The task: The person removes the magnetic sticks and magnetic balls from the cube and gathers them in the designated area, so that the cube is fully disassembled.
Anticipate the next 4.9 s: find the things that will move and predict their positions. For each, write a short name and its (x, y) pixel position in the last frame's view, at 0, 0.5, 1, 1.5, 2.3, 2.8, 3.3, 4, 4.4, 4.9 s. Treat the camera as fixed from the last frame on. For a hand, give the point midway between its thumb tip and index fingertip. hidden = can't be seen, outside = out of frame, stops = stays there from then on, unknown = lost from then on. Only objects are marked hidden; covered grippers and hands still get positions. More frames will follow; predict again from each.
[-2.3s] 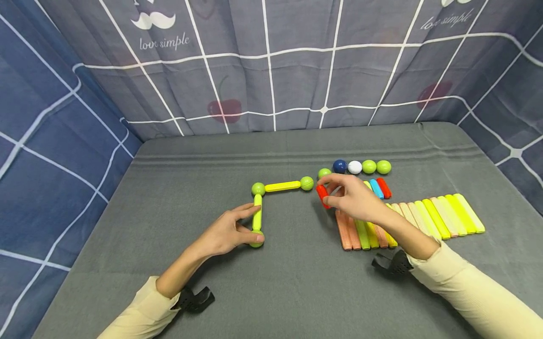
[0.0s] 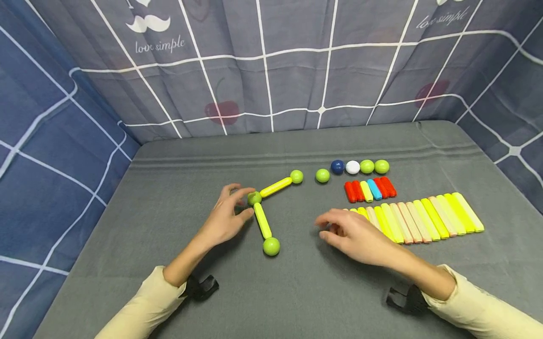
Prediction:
green magnetic ball: (271, 247) (277, 249) (316, 240) (318, 240) (357, 198) (398, 168) stops
green magnetic ball: (255, 199) (255, 203) (260, 240) stops
green magnetic ball: (297, 177) (294, 178) (257, 191) stops
long lime magnetic stick: (263, 221) (266, 225) (288, 240) stops
long yellow magnetic stick: (276, 187) (275, 190) (258, 214) stops
left hand: (251, 203) (256, 201) (261, 240) stops
right hand: (317, 233) (272, 262) (309, 248) (310, 245) (352, 199) (395, 166) (395, 164) (395, 161) (364, 181) (300, 248)

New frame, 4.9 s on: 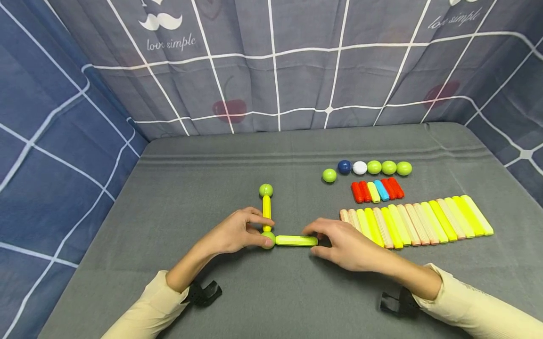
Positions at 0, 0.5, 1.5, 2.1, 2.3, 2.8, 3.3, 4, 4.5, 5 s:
green magnetic ball: (268, 240) (268, 240) (269, 240) (269, 239) (269, 239) (269, 239) (290, 240) (302, 238) (309, 239) (309, 239)
green magnetic ball: (266, 191) (266, 191) (266, 191) (266, 191) (265, 191) (262, 191) (259, 199) (254, 215) (256, 223) (255, 223)
long lime magnetic stick: (296, 241) (295, 243) (325, 227) (339, 229) stops
long yellow magnetic stick: (267, 214) (267, 214) (267, 213) (268, 213) (267, 213) (265, 213) (274, 218) (277, 225) (282, 230) (281, 231)
left hand: (271, 237) (271, 237) (270, 237) (270, 231) (271, 232) (270, 230) (273, 225) (258, 216) (260, 227) (259, 228)
right hand: (306, 247) (298, 248) (322, 228) (333, 222) (334, 223) (333, 224) (326, 230) (296, 249) (301, 243) (301, 243)

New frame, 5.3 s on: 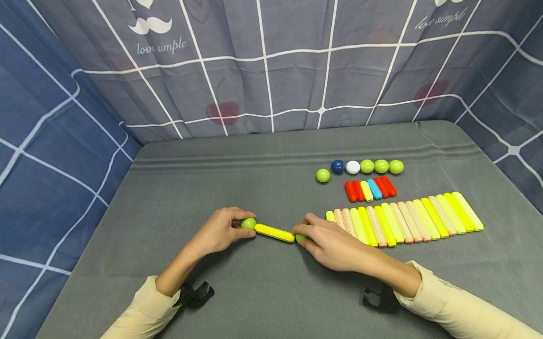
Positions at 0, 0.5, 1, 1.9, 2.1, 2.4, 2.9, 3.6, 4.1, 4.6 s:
green magnetic ball: (302, 238) (318, 219) (373, 189) (411, 169) stops
right hand: (295, 241) (313, 223) (371, 187) (413, 165) (414, 167) (414, 166) (419, 165) (353, 207) (302, 234) (288, 236)

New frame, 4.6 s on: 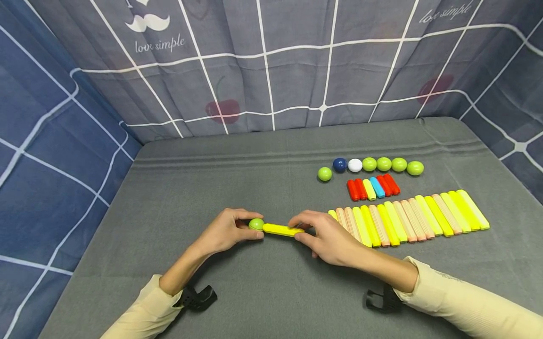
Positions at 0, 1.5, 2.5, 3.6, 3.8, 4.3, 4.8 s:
green magnetic ball: (256, 225) (258, 225) (258, 226) (258, 226) (258, 226) (259, 226) (277, 209)
long yellow magnetic stick: (283, 231) (309, 233) (324, 229) stops
left hand: (261, 229) (259, 228) (259, 229) (259, 229) (260, 229) (260, 229) (277, 211)
right hand: (289, 237) (307, 233) (318, 223) (321, 224) (321, 232) (323, 234) (326, 233)

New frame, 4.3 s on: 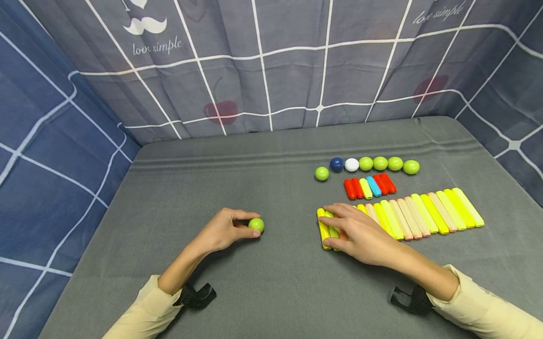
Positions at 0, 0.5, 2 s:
green magnetic ball: (256, 225) (274, 208) hidden
left hand: (257, 229) (274, 210) unknown

